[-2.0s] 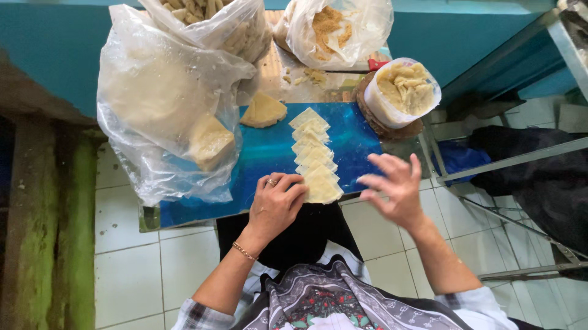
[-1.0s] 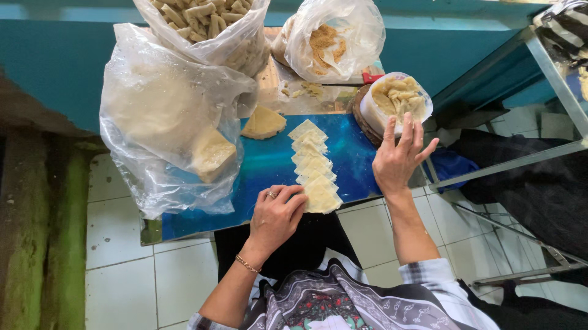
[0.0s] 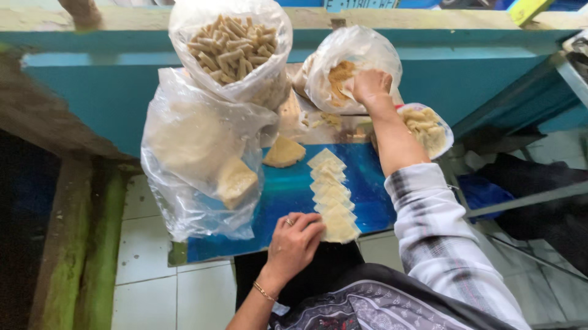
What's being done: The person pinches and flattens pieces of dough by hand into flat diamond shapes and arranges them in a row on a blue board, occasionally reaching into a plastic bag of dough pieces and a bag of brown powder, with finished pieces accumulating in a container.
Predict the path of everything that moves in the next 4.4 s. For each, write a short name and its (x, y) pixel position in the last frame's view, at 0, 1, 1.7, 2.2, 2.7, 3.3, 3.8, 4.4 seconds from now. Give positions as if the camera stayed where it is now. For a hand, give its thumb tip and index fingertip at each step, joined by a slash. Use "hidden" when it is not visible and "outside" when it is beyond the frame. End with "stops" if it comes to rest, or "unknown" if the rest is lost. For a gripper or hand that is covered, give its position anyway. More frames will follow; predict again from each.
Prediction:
small plastic spoon: (349, 87) hidden (361, 96) (339, 215) (342, 221) (359, 127) hidden hidden
left hand: (320, 234)/(321, 227) (318, 232)/(320, 226) (315, 228)/(318, 224) (321, 233)/(325, 219) (327, 240)/(334, 225) (325, 243)/(323, 232) stops
right hand: (347, 85)/(359, 84) (358, 75)/(359, 78) (374, 96)/(370, 97) (357, 210)/(354, 206) (356, 221)/(353, 216) (383, 132)/(380, 132) (363, 131)/(362, 126) (352, 234)/(355, 230)

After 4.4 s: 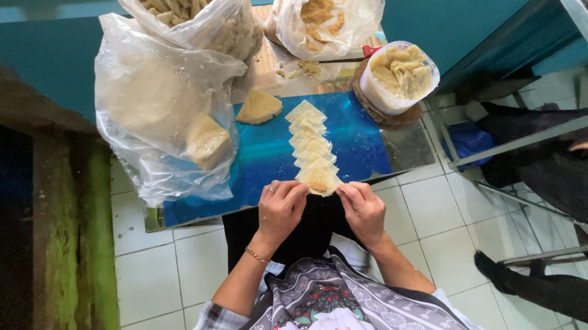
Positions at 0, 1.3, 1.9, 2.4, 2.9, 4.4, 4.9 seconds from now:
left hand: (304, 191)/(305, 187) (313, 177)/(310, 173) (313, 175)/(309, 173) (316, 177)/(314, 178) (319, 176)/(317, 176) (321, 183)/(317, 181) (322, 187)/(318, 185)
right hand: (339, 191)/(341, 187) (326, 189)/(324, 183) (322, 181)/(324, 176) (324, 177)/(326, 172) (326, 175)/(328, 170) outside (343, 39)/(343, 34)

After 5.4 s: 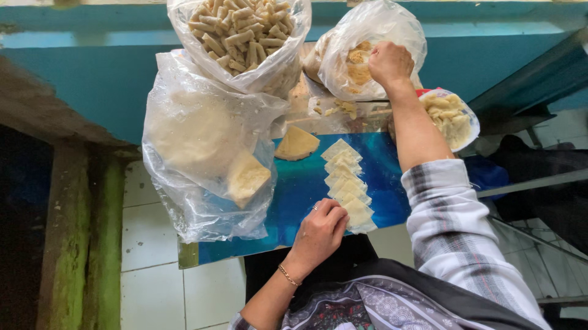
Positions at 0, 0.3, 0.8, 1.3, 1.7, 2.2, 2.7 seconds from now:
small plastic spoon: (362, 73) (373, 81) (353, 206) (350, 210) (377, 169) hidden hidden
left hand: (346, 218)/(343, 217) (340, 211)/(338, 208) (338, 222)/(347, 206) (342, 232)/(354, 215) (334, 224)/(334, 213) (337, 223)/(329, 218) (330, 217)/(323, 212)
right hand: (375, 50)/(373, 51) (392, 86)/(388, 85) (364, 206)/(364, 201) (368, 209)/(367, 202) (396, 170)/(391, 167) (369, 73)/(370, 62) (360, 226)/(368, 219)

